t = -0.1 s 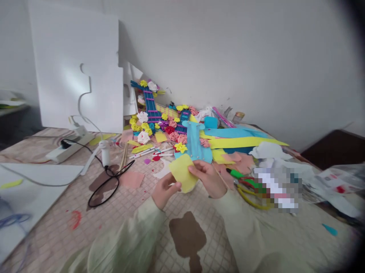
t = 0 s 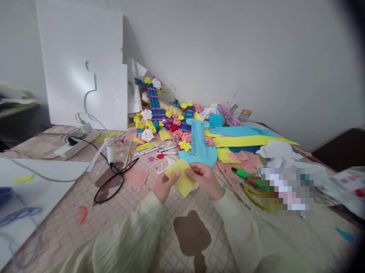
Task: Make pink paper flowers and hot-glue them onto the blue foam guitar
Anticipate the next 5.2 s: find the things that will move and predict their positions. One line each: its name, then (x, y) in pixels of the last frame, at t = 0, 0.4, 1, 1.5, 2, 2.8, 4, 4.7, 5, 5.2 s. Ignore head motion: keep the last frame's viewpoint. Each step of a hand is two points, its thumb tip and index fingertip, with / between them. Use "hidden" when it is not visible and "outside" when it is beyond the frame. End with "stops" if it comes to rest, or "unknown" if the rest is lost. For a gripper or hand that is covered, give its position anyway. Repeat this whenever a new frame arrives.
yellow paper square: (181, 177) (184, 175) (186, 173) (188, 180) (190, 182) (191, 182) (191, 178) stops
left hand: (181, 174)/(182, 173) (179, 171)/(180, 173) (181, 174)/(180, 172) (188, 181)/(184, 178) (190, 183)/(188, 183) (190, 181)/(192, 181) (186, 178)/(187, 183) stops
right hand: (188, 171)/(187, 170) (191, 179)/(189, 179) (198, 177)/(193, 174) (195, 178)/(195, 171) (196, 177)/(195, 175) (198, 174)/(197, 174) (194, 177)/(194, 179) (194, 177)/(193, 182) (193, 178)/(192, 183) (191, 181)/(190, 187)

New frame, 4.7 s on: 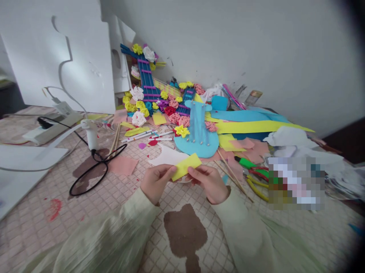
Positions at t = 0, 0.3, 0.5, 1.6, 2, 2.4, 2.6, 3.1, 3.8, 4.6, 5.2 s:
yellow paper square: (186, 167) (187, 167) (189, 169) (187, 168) (188, 168) (189, 166) (189, 166) (185, 163) (184, 168) (191, 167) (182, 185)
left hand: (178, 168)/(180, 173) (178, 169)/(181, 174) (179, 171)/(180, 175) (178, 170)/(180, 175) (179, 170)/(181, 173) (188, 177)/(185, 178) (187, 176)/(182, 183) (182, 172)/(178, 181) (188, 180)/(186, 178) (183, 173)/(182, 176) (185, 176)/(185, 178)
right hand: (189, 168)/(188, 173) (188, 169)/(188, 175) (186, 173)/(184, 179) (177, 182)/(179, 190) (182, 175)/(181, 181) (185, 172)/(186, 181) (187, 171)/(189, 182) (201, 160)/(199, 165) (191, 167)/(193, 176) (199, 160)/(200, 168) (187, 175)/(186, 181)

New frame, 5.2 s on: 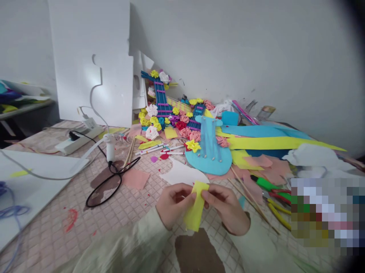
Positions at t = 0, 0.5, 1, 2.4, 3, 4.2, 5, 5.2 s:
yellow paper square: (196, 206) (196, 200) (195, 205) (192, 212) (192, 213) (192, 209) (190, 204) (188, 203)
left hand: (199, 195)/(199, 197) (194, 194)/(186, 196) (198, 196)/(191, 193) (197, 197)/(196, 207) (201, 203)/(199, 207) (200, 202)/(197, 206) (197, 197)/(193, 201) (196, 195)/(192, 199)
right hand: (202, 194)/(200, 201) (198, 196)/(197, 192) (201, 192)/(202, 195) (200, 197)/(198, 193) (198, 195)/(198, 195) (198, 195)/(197, 196) (197, 198)/(196, 201) (198, 197)/(196, 200)

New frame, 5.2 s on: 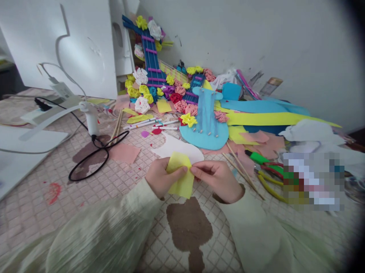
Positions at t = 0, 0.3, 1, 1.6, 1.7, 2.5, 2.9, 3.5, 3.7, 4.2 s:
yellow paper square: (180, 175) (180, 175) (186, 182) (189, 186) stops
left hand: (188, 168)/(184, 172) (188, 167)/(184, 172) (193, 173)/(189, 179) (186, 169)/(188, 167) (186, 168)/(190, 168) (192, 174)/(188, 166) (192, 176)/(189, 168) (192, 171)/(190, 171) (192, 171)/(188, 175) (192, 170)/(178, 179)

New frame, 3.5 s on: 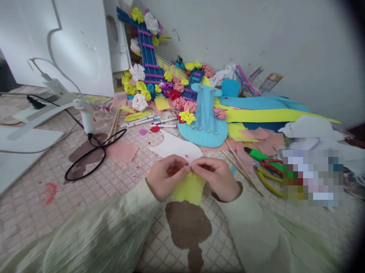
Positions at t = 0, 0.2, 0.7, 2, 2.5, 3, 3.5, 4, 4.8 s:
yellow paper square: (189, 187) (188, 188) (190, 187) (187, 180) (186, 185) (187, 187) (187, 186) (189, 166) (191, 179)
left hand: (191, 169)/(188, 169) (191, 169)/(187, 173) (190, 168)/(176, 177) (192, 169)/(188, 176) (193, 174)/(189, 180) (194, 175)/(188, 183) (189, 165)/(187, 182) (185, 162)/(179, 175) (188, 178)/(181, 187)
right hand: (191, 166)/(189, 169) (190, 167)/(189, 170) (192, 165)/(191, 168) (194, 161)/(192, 163) (192, 164)/(191, 166) (190, 166)/(190, 168) (191, 166)/(192, 169) (202, 154)/(196, 152) (195, 161)/(193, 162)

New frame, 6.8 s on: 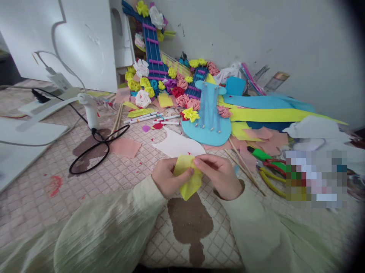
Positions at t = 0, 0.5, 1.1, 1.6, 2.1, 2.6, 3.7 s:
left hand: (194, 170)/(190, 176) (192, 170)/(190, 175) (191, 168)/(188, 173) (188, 164)/(186, 168) (191, 169)/(188, 174) (192, 167)/(188, 173) (189, 161)/(187, 158)

